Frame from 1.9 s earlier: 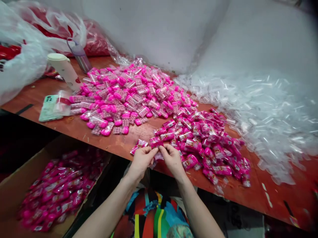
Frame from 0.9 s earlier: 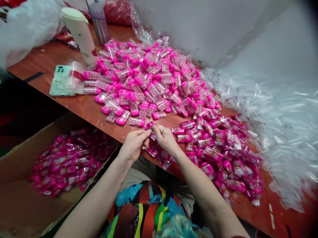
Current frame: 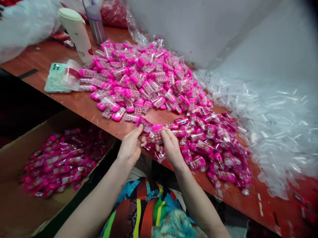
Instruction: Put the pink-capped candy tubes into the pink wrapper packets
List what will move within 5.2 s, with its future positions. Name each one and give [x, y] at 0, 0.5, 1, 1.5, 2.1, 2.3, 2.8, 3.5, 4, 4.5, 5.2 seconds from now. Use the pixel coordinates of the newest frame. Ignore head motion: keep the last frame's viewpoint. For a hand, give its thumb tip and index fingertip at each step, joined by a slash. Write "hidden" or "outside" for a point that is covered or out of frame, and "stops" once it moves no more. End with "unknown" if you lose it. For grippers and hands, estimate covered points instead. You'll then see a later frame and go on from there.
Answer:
pink wrapper packet: [145, 126] [173, 145] [181, 151] [181, 151] [182, 151] [180, 151] [179, 152] [179, 150] [176, 150] [176, 155] [196, 166]
pink-capped candy tube: [158, 133] [177, 152] [185, 159] [185, 159] [185, 161] [184, 163] [183, 164] [183, 160] [179, 154] [177, 155] [200, 167]
left hand: [146, 125]/[143, 131] [174, 142]/[168, 146] [183, 152]/[180, 154] [187, 156]/[181, 162] [186, 156]/[182, 167] [185, 156]/[182, 164] [185, 157]/[180, 164] [182, 155]/[180, 163] [183, 161]/[178, 168] [179, 154]/[174, 145] [187, 151]/[187, 141]
right hand: [163, 130]/[156, 131] [179, 151]/[177, 141] [184, 158]/[184, 144] [185, 158]/[183, 148] [184, 161]/[185, 154] [186, 158]/[183, 152] [185, 157]/[182, 152] [184, 165]/[181, 153] [182, 162]/[178, 154] [182, 161]/[178, 155] [193, 168]/[196, 163]

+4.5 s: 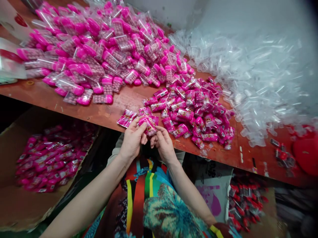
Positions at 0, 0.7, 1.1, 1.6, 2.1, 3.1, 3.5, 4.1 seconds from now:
pink wrapper packet: [150, 127] [174, 134] [176, 130] hidden hidden hidden hidden hidden
pink-capped candy tube: [149, 126] [174, 134] [176, 130] hidden hidden hidden hidden hidden
handful of wrapped pink candy tubes: hidden hidden [168, 120] [174, 125] [186, 127] [130, 110] [55, 153] hidden
left hand: [150, 124]/[147, 118] [161, 121]/[161, 111] [155, 104]/[159, 96] [165, 128]/[171, 124] [167, 124]/[172, 121] [126, 115]/[121, 108] [49, 146]/[53, 148] [165, 116]/[163, 94]
right hand: [157, 132]/[155, 128] [171, 137]/[174, 131] [172, 131]/[180, 124] [176, 129]/[183, 121] [195, 143]/[204, 133] [129, 119]/[139, 105] unknown

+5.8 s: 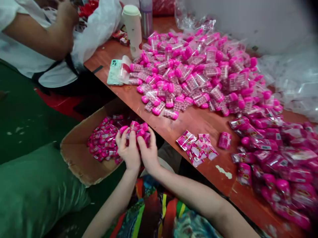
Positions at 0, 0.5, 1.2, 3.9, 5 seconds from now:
handful of wrapped pink candy tubes: hidden hidden hidden [273, 129] [260, 131]
left hand: [135, 132]/[133, 128] [136, 125]/[134, 120] [283, 129]/[255, 114] [236, 144]/[237, 122] [283, 146]/[249, 119]
right hand: [142, 137]/[148, 127] [144, 150]/[142, 149] [287, 196]/[270, 187] [303, 110]/[304, 107] [254, 126]/[254, 117]

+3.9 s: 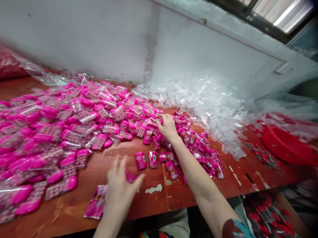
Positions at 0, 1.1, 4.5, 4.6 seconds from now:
left hand: [137, 173]/[126, 156] [164, 147]/[145, 138] unknown
right hand: [157, 120]/[159, 116] [148, 142]/[149, 132] [167, 188]/[165, 179] [165, 185]/[163, 176]

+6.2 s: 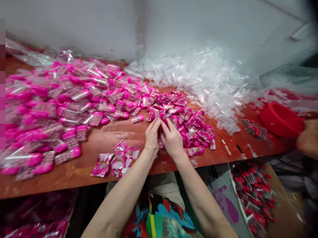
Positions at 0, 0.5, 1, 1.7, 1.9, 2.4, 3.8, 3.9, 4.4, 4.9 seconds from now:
handful of wrapped pink candy tubes: [161, 132] outside hidden hidden hidden hidden hidden hidden hidden hidden
pink-capped candy tube: [138, 119] [138, 119] [138, 119] [132, 124] [130, 131] [136, 131] [140, 140] [140, 140] [148, 140] [142, 143]
pink wrapper packet: hidden hidden hidden hidden hidden [122, 153] [127, 145] [131, 145] [137, 145] [132, 148]
heap of pink-capped candy tubes: [67, 106] [67, 106] [67, 106] [67, 106] [67, 106] [67, 106] [67, 106] [67, 106] [89, 104] [85, 105]
left hand: [161, 121]/[161, 118] outside/[11, 222] unknown
right hand: [163, 132]/[161, 121] [28, 237]/outside outside [135, 125]/[130, 123] [135, 133]/[129, 129] [133, 137]/[130, 130] [133, 145]/[136, 141] [133, 145]/[136, 140] [138, 146]/[142, 141] [132, 149]/[136, 143]

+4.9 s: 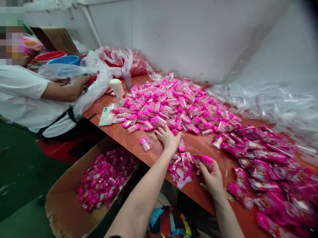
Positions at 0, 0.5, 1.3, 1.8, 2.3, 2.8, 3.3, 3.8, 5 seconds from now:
pink-capped candy tube: [207, 163] [207, 162] [207, 164] [207, 162] [207, 161] [209, 159] [221, 161] [222, 173] [210, 170]
pink wrapper packet: [197, 161] [197, 160] [197, 161] [197, 160] [196, 160] [198, 156] [209, 157] [206, 167] [200, 163]
heap of pink-capped candy tubes: [171, 107] [175, 108] [174, 109] [179, 109] [174, 110] [169, 106] [177, 106] [177, 111] [177, 111]
left hand: [181, 133]/[166, 124] [165, 142]/[149, 129] [168, 133]/[167, 119] [143, 118]/[133, 114] [140, 114]/[139, 113] [159, 118]/[147, 110] [187, 138]/[183, 128] [207, 169]/[204, 173] [198, 161]/[195, 166]

